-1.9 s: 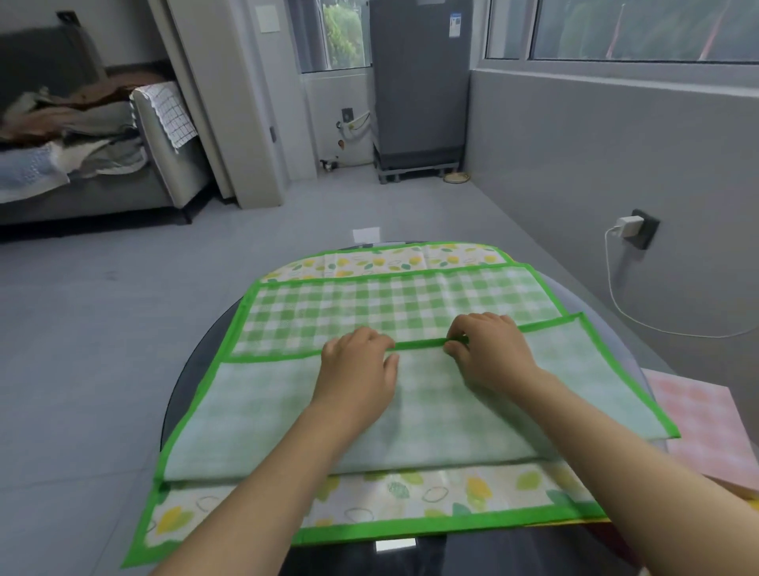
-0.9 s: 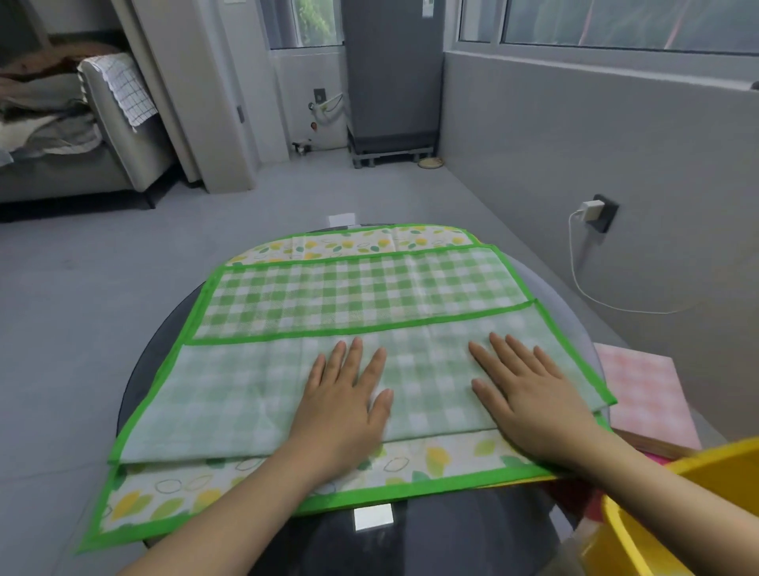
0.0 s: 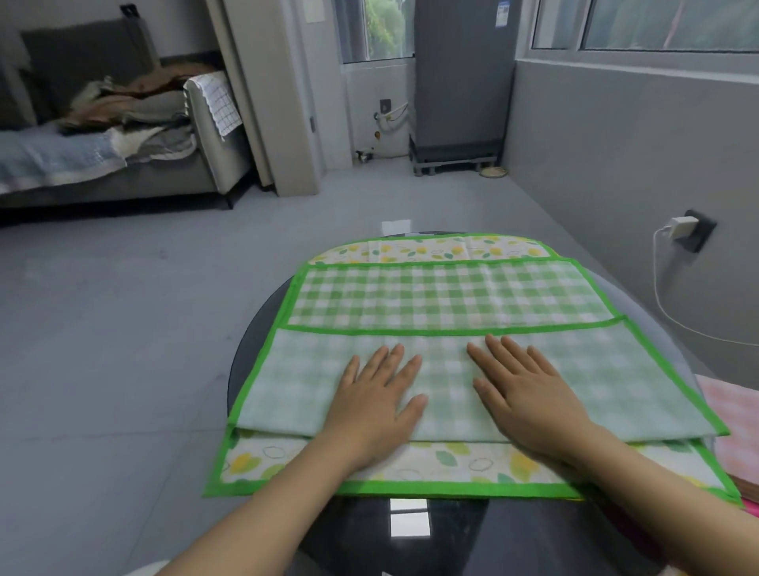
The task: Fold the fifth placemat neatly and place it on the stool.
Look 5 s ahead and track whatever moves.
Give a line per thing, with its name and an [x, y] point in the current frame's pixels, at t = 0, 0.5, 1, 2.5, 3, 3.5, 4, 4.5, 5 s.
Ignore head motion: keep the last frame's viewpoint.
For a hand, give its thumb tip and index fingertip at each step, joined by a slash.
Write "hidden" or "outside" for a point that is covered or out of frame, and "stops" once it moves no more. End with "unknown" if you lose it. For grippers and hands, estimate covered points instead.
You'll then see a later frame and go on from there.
green gingham placemat: [453, 347] [461, 347] [442, 350] [465, 375] [463, 386] [463, 386] [460, 385] [448, 389] [440, 390]
left hand: [421, 391]/[419, 348] [346, 388]/[340, 348] [397, 287]/[396, 279] [411, 387]/[407, 389] [409, 456]/[401, 443] [460, 390]/[459, 383] [477, 366]/[463, 324] stops
right hand: [477, 371]/[470, 334] [474, 374]/[468, 335] [462, 279]/[461, 272] [513, 374]/[515, 380] [511, 457]/[518, 450] [510, 455]/[512, 443] [509, 451]/[510, 437] [514, 350]/[513, 316] [559, 339]/[564, 310]

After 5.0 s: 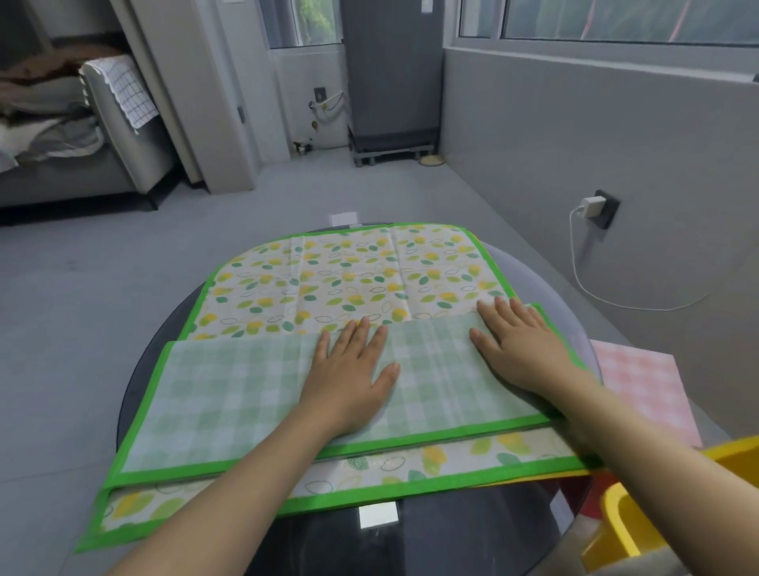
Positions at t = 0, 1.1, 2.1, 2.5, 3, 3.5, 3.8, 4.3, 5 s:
green gingham placemat: [362, 390] [396, 382] [370, 388] [417, 383] [459, 376] [455, 378] [440, 381] [447, 371] [447, 375]
left hand: [393, 358]/[383, 318] [244, 370]/[234, 330] [182, 316]/[185, 328] [275, 263]/[276, 271] [404, 305]/[387, 315] [420, 324]/[414, 342] [408, 346]/[400, 335] [421, 377]/[404, 338] [419, 370]/[403, 332]
right hand: [474, 325]/[480, 295] [357, 361]/[342, 335] [279, 447]/[289, 352] [322, 390]/[328, 357] [416, 353]/[419, 352] [427, 401]/[432, 359] [449, 390]/[450, 350] [479, 351]/[462, 341] [471, 367]/[481, 349]

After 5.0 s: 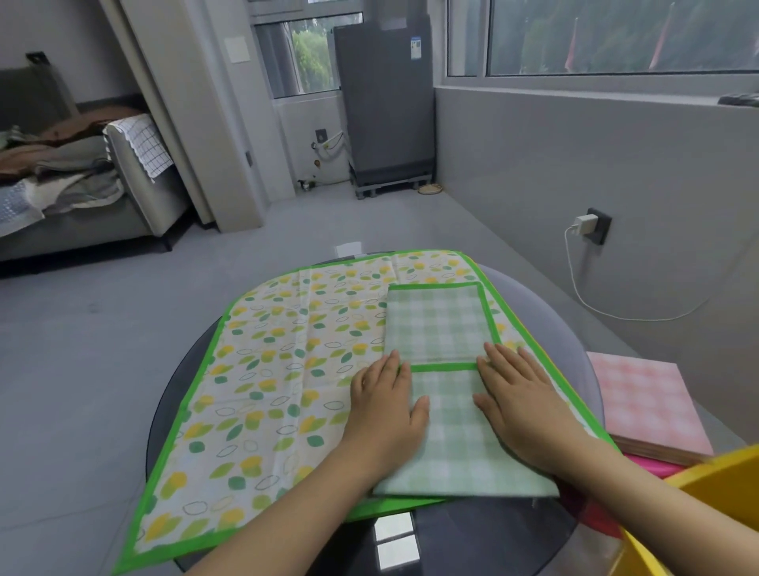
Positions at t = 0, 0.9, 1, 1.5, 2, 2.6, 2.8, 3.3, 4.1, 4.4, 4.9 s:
green gingham placemat: [451, 390] [450, 387] [451, 386] [449, 375] [462, 409] [462, 422] [460, 423] [456, 425] [458, 421] [466, 416] [615, 305]
left hand: [423, 386]/[407, 352] [396, 336]/[389, 341] [392, 331]/[388, 338] [375, 326]/[387, 342] [371, 335]/[389, 354] [402, 353]/[405, 359] [416, 362]/[409, 354] [453, 395]/[444, 354] [405, 388]/[373, 367] [404, 372]/[396, 367] [521, 232]/[522, 260]
right hand: [471, 380]/[481, 364] [490, 345]/[497, 345] [490, 341]/[500, 341] [507, 324]/[499, 339] [509, 335]/[501, 355] [484, 365]/[490, 361] [483, 374]/[487, 359] [473, 395]/[469, 349] [499, 381]/[516, 384] [514, 371]/[525, 373] [718, 249]/[685, 268]

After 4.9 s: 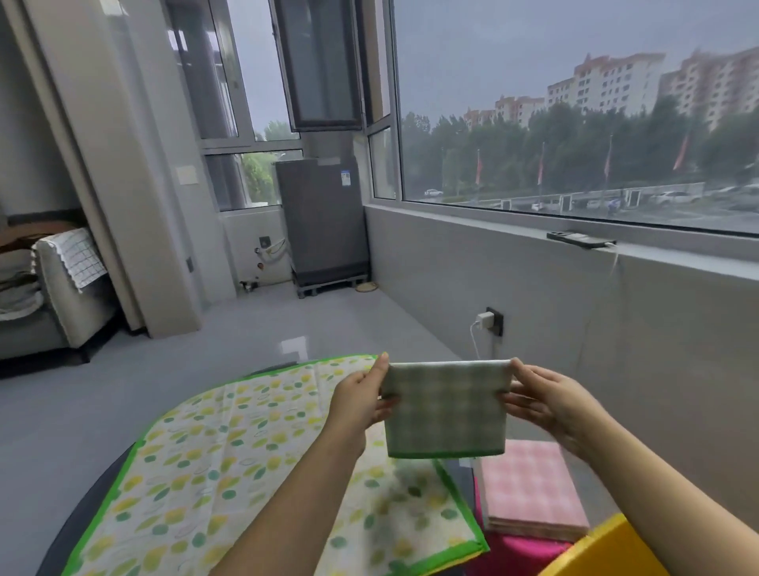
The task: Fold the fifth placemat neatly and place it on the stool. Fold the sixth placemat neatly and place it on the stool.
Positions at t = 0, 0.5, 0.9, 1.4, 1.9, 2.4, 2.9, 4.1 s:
green gingham placemat: [446, 409] [547, 390] [555, 419] [530, 472] [526, 478] [525, 476] [533, 471] [533, 471]
lemon-print placemat with green trim: [273, 469] [273, 469] [273, 469] [273, 469] [273, 469] [273, 469] [273, 469] [296, 477]
left hand: [386, 354]/[392, 374] [496, 384]/[500, 384] [514, 428]/[502, 415] [498, 490]/[490, 471] [498, 494]/[487, 478] [494, 492]/[485, 482] [515, 440]/[514, 423] outside
right hand: [508, 362]/[498, 374] [594, 393]/[594, 387] [599, 424]/[600, 408] [575, 498]/[571, 485] [570, 505]/[568, 492] [568, 501]/[566, 492] [554, 436]/[546, 431] outside

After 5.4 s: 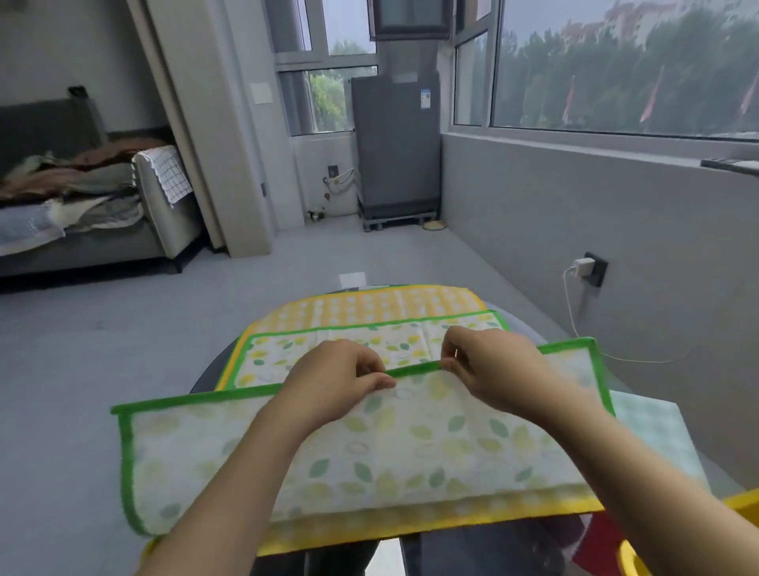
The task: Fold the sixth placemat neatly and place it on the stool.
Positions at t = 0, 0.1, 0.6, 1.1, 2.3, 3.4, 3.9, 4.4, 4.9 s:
lemon-print placemat with green trim: [374, 416] [377, 414] [388, 423] [387, 420] [411, 409] [401, 449] [397, 457] [408, 424] [407, 432]
left hand: [397, 377]/[384, 387] [396, 367]/[386, 376] [404, 397]/[400, 375] [410, 421]/[400, 380] [292, 434]/[291, 396] [341, 319]/[342, 317] [346, 320]/[341, 319] [333, 322]/[330, 319] [342, 459]/[338, 462]
right hand: [437, 348]/[443, 349] [432, 345]/[436, 346] [425, 372]/[429, 371] [431, 422]/[417, 382] [407, 408]/[403, 373] [407, 317]/[406, 312] [403, 312]/[409, 307] [419, 318]/[426, 303] [454, 449]/[467, 442]

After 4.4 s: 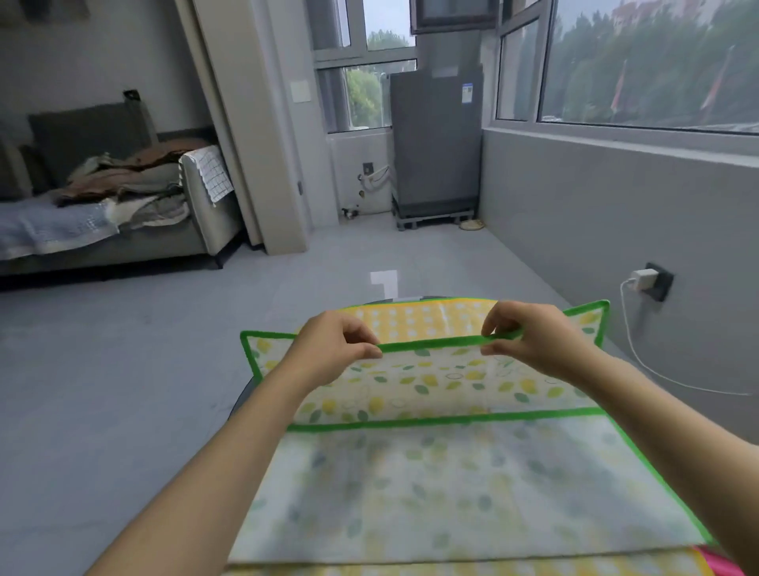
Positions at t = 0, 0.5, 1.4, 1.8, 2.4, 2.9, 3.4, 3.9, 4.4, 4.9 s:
lemon-print placemat with green trim: [445, 439] [455, 491] [447, 492] [442, 488] [435, 486] [422, 492] [465, 489] [476, 485] [467, 487] [459, 493]
left hand: [382, 351]/[379, 348] [393, 508]/[390, 512] [419, 512]/[405, 522] [448, 456]/[447, 423] [452, 451]/[444, 406] [452, 453]/[444, 408] [451, 445]/[449, 406] [332, 457]/[330, 418] [332, 461]/[306, 427] [281, 439]/[281, 439]
right hand: [476, 350]/[484, 334] [518, 507]/[535, 503] [511, 554]/[522, 547] [509, 553]/[519, 541] [474, 430]/[468, 392] [535, 426]/[538, 387] [463, 439]/[455, 401] [457, 444]/[453, 403] [373, 482]/[376, 428] [378, 554]/[377, 438]

